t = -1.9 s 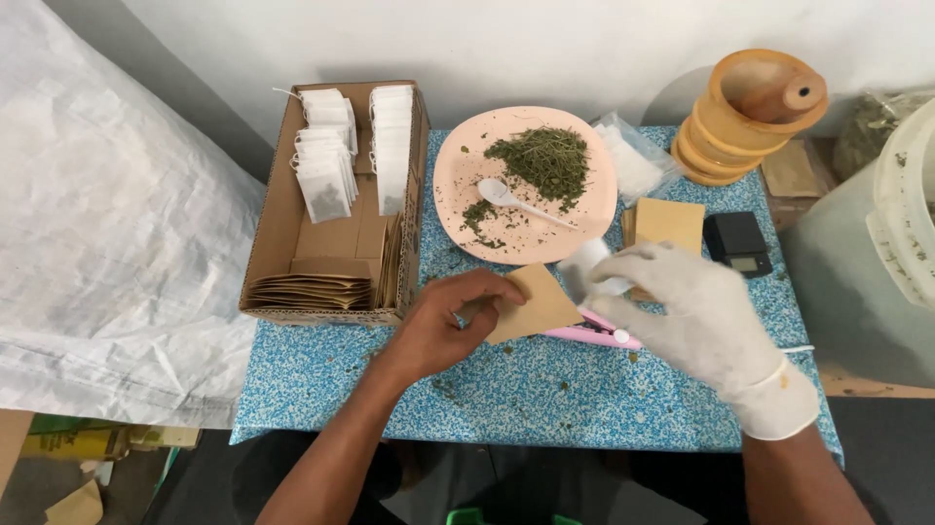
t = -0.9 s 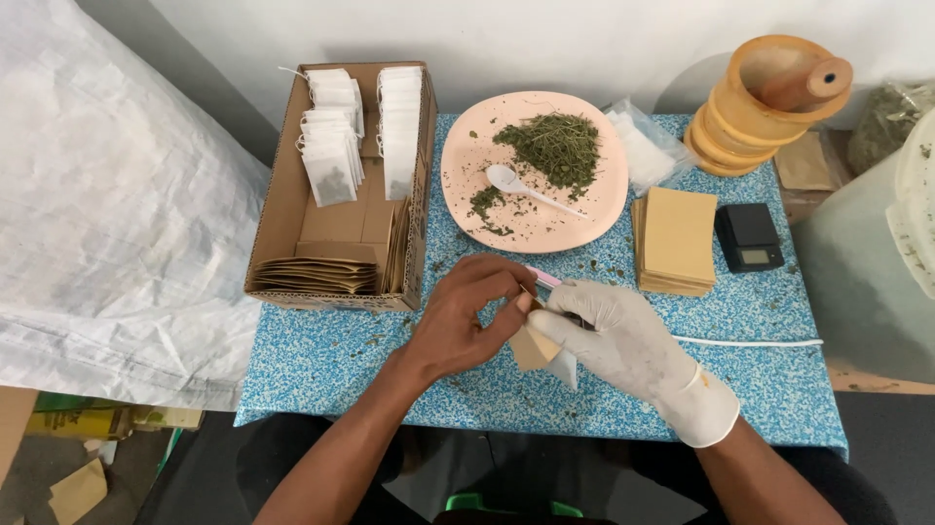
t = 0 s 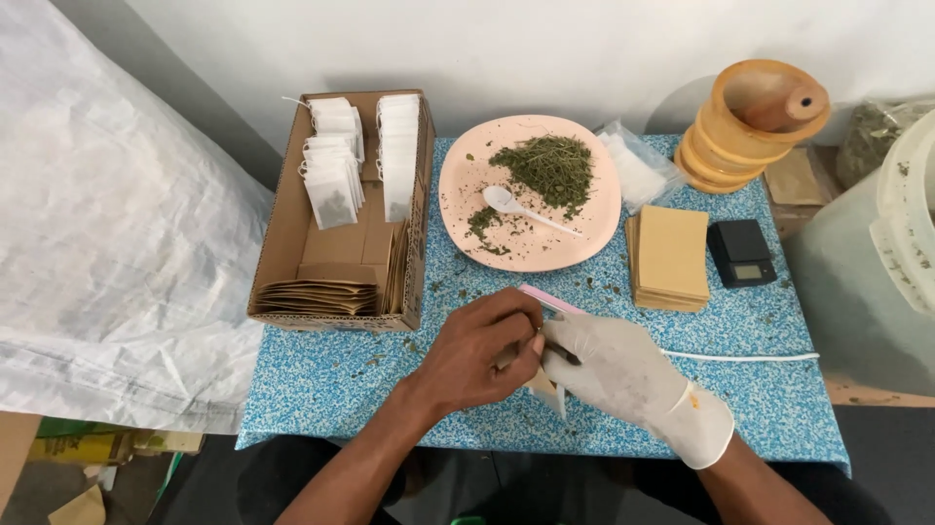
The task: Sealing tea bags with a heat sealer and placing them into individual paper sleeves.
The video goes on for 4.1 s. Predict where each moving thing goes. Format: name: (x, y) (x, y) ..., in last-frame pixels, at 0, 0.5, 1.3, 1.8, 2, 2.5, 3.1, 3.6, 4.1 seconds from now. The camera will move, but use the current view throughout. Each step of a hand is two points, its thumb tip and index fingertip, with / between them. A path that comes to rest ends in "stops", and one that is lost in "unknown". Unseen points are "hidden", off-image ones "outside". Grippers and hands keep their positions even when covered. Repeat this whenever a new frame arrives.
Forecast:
brown paper sleeve: (536, 376) (540, 352) (543, 359) (548, 357) (547, 357) (534, 341) (528, 324) (532, 327) (527, 321)
white filled tea bag: (555, 398) hidden hidden hidden hidden hidden (591, 297) (580, 294) (570, 286)
left hand: (539, 338)/(525, 353) (561, 396)/(568, 305) (570, 399)/(578, 307) (571, 397)/(579, 310) (572, 396)/(579, 312) (568, 366)/(562, 295) (564, 361)/(536, 273) (570, 370)/(539, 273) (566, 362)/(532, 260)
right hand: (539, 346)/(547, 357) (552, 337)/(547, 357) (554, 353)/(554, 371) (554, 361)/(564, 369) (552, 357)/(561, 370) (547, 329)/(551, 324) (620, 300)/(613, 295) (603, 299)/(590, 292) (591, 295)/(573, 286)

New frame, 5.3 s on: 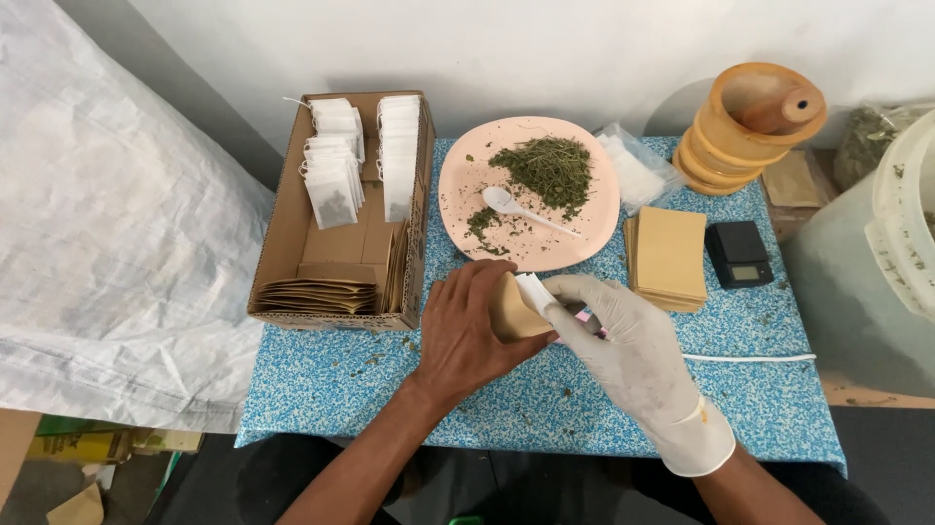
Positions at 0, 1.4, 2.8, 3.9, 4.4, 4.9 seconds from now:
brown paper sleeve: (516, 312) (517, 315) (516, 356) (527, 356) stops
left hand: (551, 333)/(510, 264) (536, 329)/(524, 283) (526, 409)/(567, 320) (516, 379)/(561, 329) (514, 375)/(558, 320) (538, 384)/(565, 325)
right hand: (550, 308)/(538, 288) (529, 319)/(527, 312) (541, 374)/(535, 374) (551, 362)/(561, 374) (553, 369)/(543, 379) (540, 377)/(542, 378)

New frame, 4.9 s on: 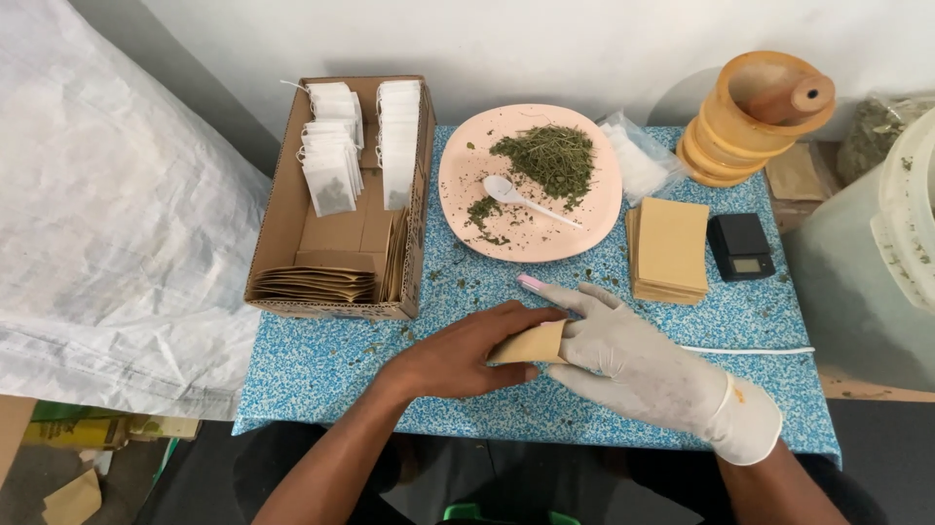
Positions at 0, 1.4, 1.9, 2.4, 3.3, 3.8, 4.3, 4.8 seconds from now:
brown paper sleeve: (532, 344) (519, 332) (523, 334) (518, 332) (500, 306) (527, 307) (535, 304) (536, 315)
left hand: (538, 373)/(566, 315) (544, 358)/(567, 301) (547, 361)/(571, 293) (539, 361)/(550, 270) (499, 296)/(529, 283) (535, 323)/(537, 285) (530, 311)/(539, 290) (534, 318)/(543, 302)
right hand: (540, 366)/(542, 367) (531, 349)/(543, 343) (546, 336)/(537, 330) (540, 328)/(537, 314) (523, 339)/(533, 330) (514, 321)/(512, 315) (531, 307)/(525, 299) (524, 292)/(515, 291)

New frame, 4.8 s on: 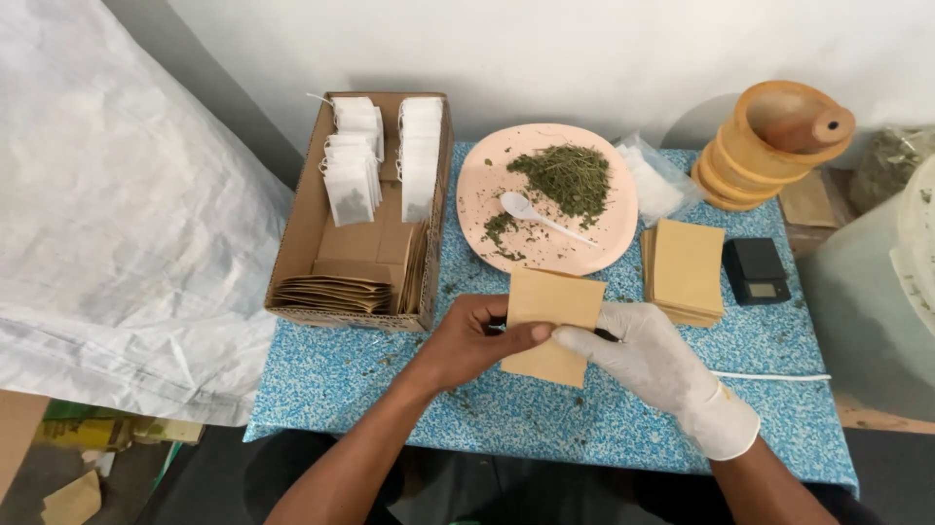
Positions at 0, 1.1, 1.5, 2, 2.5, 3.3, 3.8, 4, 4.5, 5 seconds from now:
brown paper sleeve: (552, 327) (542, 330) (544, 338) (544, 342) (545, 344) (544, 350) (542, 360) (541, 364) stops
left hand: (551, 329)/(559, 313) (538, 315)/(547, 298) (540, 321)/(549, 310) (522, 325)/(529, 321) (519, 325)/(526, 324) (527, 323)/(532, 327) (519, 322)/(525, 327) (528, 318)/(538, 320) (528, 318)/(543, 312) (527, 316)/(541, 307)
right hand: (540, 303)/(532, 302) (563, 325)/(580, 353) (546, 320)/(580, 358) (552, 323)/(592, 364) (549, 313)/(592, 358) (542, 312)/(565, 347) (563, 317)/(587, 350) (559, 314)/(583, 355) (562, 317)/(571, 344) (568, 311)/(566, 325)

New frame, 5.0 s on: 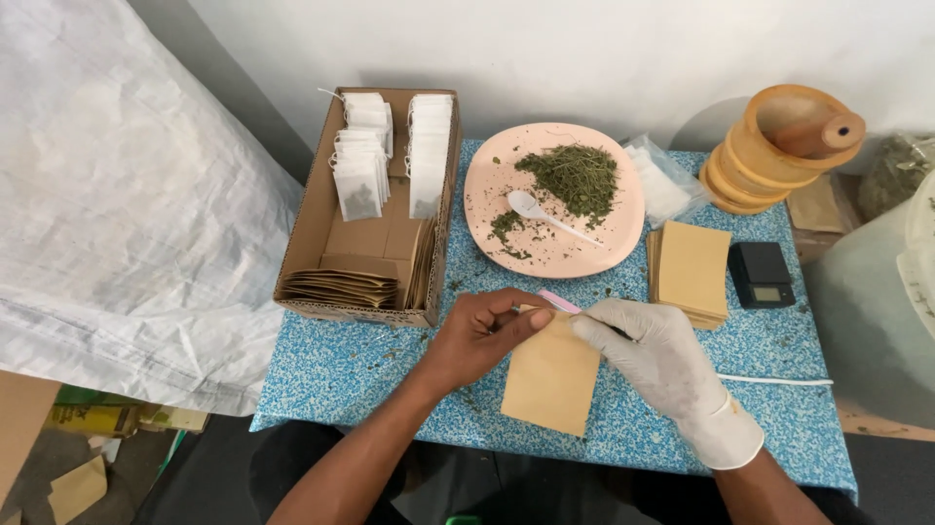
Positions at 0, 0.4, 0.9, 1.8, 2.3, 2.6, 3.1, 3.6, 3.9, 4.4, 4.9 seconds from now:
brown paper sleeve: (554, 372) (562, 312) (532, 285) (546, 296) (562, 327) (560, 328) (560, 330) (561, 335) (553, 350) (552, 359) (552, 365)
pink heat sealer: (564, 303) (564, 303) (598, 335) (669, 306) (617, 313) (616, 309) (610, 308) (602, 315) (593, 327) (587, 332) (586, 339)
left hand: (537, 318)/(551, 309) (550, 315)/(553, 315) (526, 282)/(534, 277) (530, 300)/(500, 327) (549, 325)/(547, 339) (551, 327)/(555, 330) (552, 328)/(532, 348) (555, 336)/(558, 278) (552, 330)/(561, 296) (555, 340)/(573, 311) (561, 354)/(583, 325)
right hand: (578, 315)/(575, 329) (621, 280)/(610, 270) (575, 371)/(595, 316) (662, 348)/(649, 273) (608, 346)/(601, 286) (607, 338)/(597, 293) (603, 338)/(598, 308) (596, 343)/(588, 304) (586, 354)/(577, 314) (581, 354)/(575, 315) (575, 365)/(570, 328)

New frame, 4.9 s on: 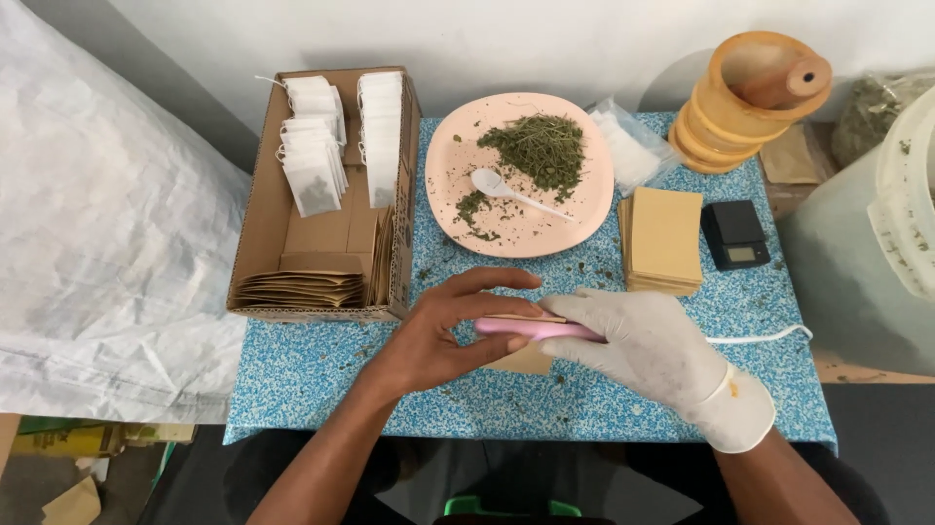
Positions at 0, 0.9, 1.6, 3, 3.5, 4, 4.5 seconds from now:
pink heat sealer: (542, 327) (541, 333) (543, 329) (557, 305) stops
left hand: (526, 340)/(545, 309) (529, 343)/(554, 322) (530, 347)/(550, 333) (519, 329)/(526, 328) (511, 322)/(523, 324) (533, 346)/(543, 325) (523, 350)/(533, 332)
right hand: (546, 348)/(539, 310) (542, 345)/(537, 319) (541, 344)/(533, 310) (567, 324)/(556, 289) (562, 331)/(553, 292) stops

